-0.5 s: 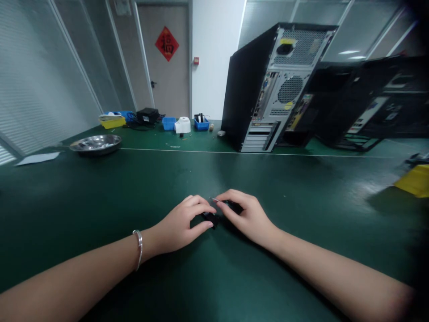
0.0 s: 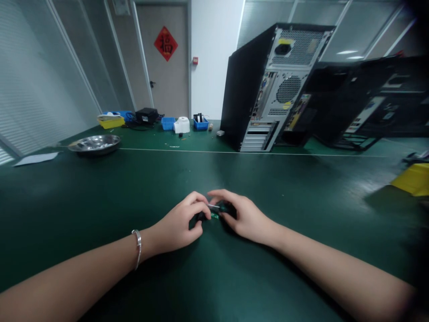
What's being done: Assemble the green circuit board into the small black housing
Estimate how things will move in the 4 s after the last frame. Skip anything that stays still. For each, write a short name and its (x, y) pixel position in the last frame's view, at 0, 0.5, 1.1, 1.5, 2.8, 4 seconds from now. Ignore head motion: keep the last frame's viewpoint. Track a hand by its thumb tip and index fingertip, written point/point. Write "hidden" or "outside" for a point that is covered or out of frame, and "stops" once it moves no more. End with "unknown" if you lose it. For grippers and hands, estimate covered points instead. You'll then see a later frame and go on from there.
small black plastic housing: (200, 216) (199, 210) (203, 203) (205, 208) (201, 205) (198, 202)
small green circuit board: (215, 216) (211, 215) (215, 202) (210, 207) (202, 206) (197, 202)
small black-handled screwdriver: (225, 208) (225, 211) (229, 201) (229, 206) (230, 204) (226, 205)
left hand: (199, 222)/(210, 223) (201, 219)/(210, 206) (208, 214)/(208, 196) (212, 221)/(210, 203) (202, 211)/(208, 201) (204, 205)/(211, 199)
right hand: (226, 215)/(208, 197) (217, 218)/(208, 185) (218, 204)/(221, 175) (215, 210)/(215, 182) (220, 201)/(213, 199) (218, 204)/(211, 203)

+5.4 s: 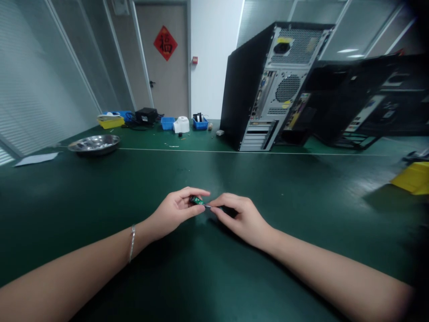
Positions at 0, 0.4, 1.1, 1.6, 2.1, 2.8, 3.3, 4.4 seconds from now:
small black plastic housing: (195, 199) (193, 197) (201, 200) (200, 202) (202, 203) (202, 204) (202, 213) (203, 214)
small green circuit board: (196, 199) (193, 197) (204, 203) (201, 201) (201, 201) (200, 201) (205, 210) (206, 209)
small black-handled screwdriver: (225, 210) (224, 210) (226, 207) (226, 204) (226, 206) (225, 207) (229, 202) (232, 205)
left hand: (204, 207)/(208, 195) (201, 199)/(196, 194) (206, 207)/(206, 195) (203, 203)/(211, 196) (205, 205)/(209, 199) (203, 203)/(209, 199) (204, 206)/(205, 207) (205, 207)/(205, 206)
right hand: (213, 209)/(206, 210) (213, 209)/(206, 210) (215, 205)/(207, 204) (217, 203)/(210, 203) (215, 204)/(207, 205) (215, 205)/(208, 207) (218, 199)/(213, 200) (220, 203)/(215, 204)

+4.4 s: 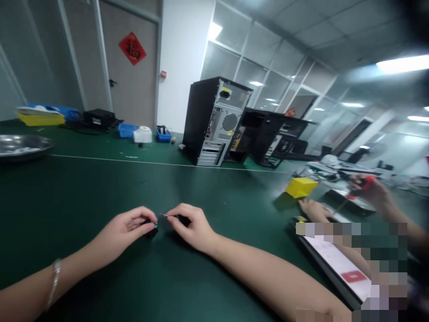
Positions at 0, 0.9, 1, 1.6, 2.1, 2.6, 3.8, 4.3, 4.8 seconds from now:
small black plastic housing: (152, 230) (150, 242) (149, 243) (146, 247) (146, 241) (149, 239) (153, 229) (155, 226) (88, 185)
small green circuit board: (156, 225) (155, 237) (155, 238) (156, 238) (157, 239) hidden (157, 231) (158, 228) (153, 222)
small black-handled screwdriver: (180, 218) (184, 221) (184, 221) (182, 221) (176, 225) (171, 230) (172, 232) (172, 228) (179, 221)
left hand: (155, 223)/(155, 222) (155, 234)/(157, 234) (152, 236)/(156, 237) (151, 238)/(157, 237) (158, 254)/(152, 234) (155, 254)/(154, 236) (160, 246)/(159, 224) (156, 225)/(160, 217) (95, 181)/(93, 181)
right hand: (169, 218)/(164, 219) (172, 219)/(167, 220) (171, 219)/(166, 220) (168, 219)/(163, 222) (166, 233)/(160, 227) (160, 245)/(157, 235) (156, 236)/(156, 228) (155, 233)/(155, 223) (165, 224)/(164, 221)

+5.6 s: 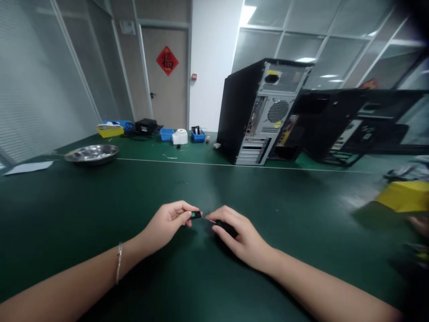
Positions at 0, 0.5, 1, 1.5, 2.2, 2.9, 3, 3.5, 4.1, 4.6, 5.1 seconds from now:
small black plastic housing: (196, 215) (196, 220) (197, 222) (198, 222) (199, 223) (202, 217) (201, 222) (190, 219) (195, 220) stops
small green circuit board: (194, 215) (196, 219) (197, 220) (197, 220) (198, 221) (201, 219) (200, 221) (191, 219) (196, 220) (198, 221) (196, 216)
left hand: (194, 211)/(199, 213) (202, 223)/(206, 218) (202, 224)/(206, 219) (202, 227)/(206, 219) (204, 228)/(208, 217) (202, 226)/(205, 209) (204, 232)/(206, 212) (202, 228)/(192, 218) (203, 226)/(204, 220) (204, 228)/(206, 220) (201, 220)/(203, 215)

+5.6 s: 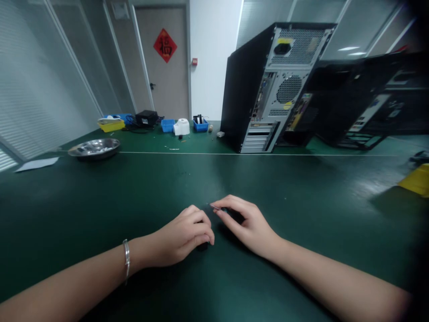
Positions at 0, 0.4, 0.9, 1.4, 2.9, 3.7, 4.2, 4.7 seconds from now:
small black plastic housing: (202, 246) (201, 244) (203, 237) (200, 226) (207, 220) (185, 191) (200, 210) (197, 209)
small green circuit board: (204, 224) (211, 241) (211, 241) (212, 238) (209, 226) (184, 190) (190, 199) (198, 210)
small black-handled screwdriver: (229, 212) (227, 216) (224, 233) (224, 230) (228, 230) (228, 222) (227, 218) (229, 215)
left hand: (207, 235)/(213, 249) (209, 235)/(206, 234) (208, 253)/(206, 234) (204, 238)/(201, 225) (215, 229)/(214, 216) (184, 187)/(191, 182) (204, 211)/(210, 205) (204, 213)/(209, 205)
right hand: (219, 212)/(210, 208) (217, 217)/(208, 215) (212, 245)/(212, 236) (213, 248)/(211, 232) (212, 234)/(206, 221) (214, 226)/(208, 219) (219, 220)/(209, 214) (219, 214)/(208, 211)

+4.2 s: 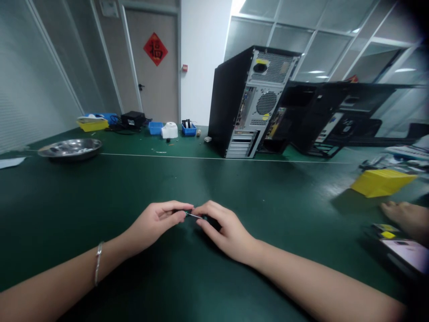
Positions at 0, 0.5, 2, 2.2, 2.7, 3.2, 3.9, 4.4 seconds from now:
small green circuit board: (173, 202) (179, 212) (183, 217) (183, 217) (183, 217) (183, 215) (187, 222) (182, 211)
left hand: (187, 213)/(193, 208) (186, 216)/(192, 208) (189, 223)/(194, 215) (189, 223)/(195, 214) (189, 224)/(195, 216) (189, 222)/(194, 214) (190, 227)/(196, 208) (186, 216)/(188, 207)

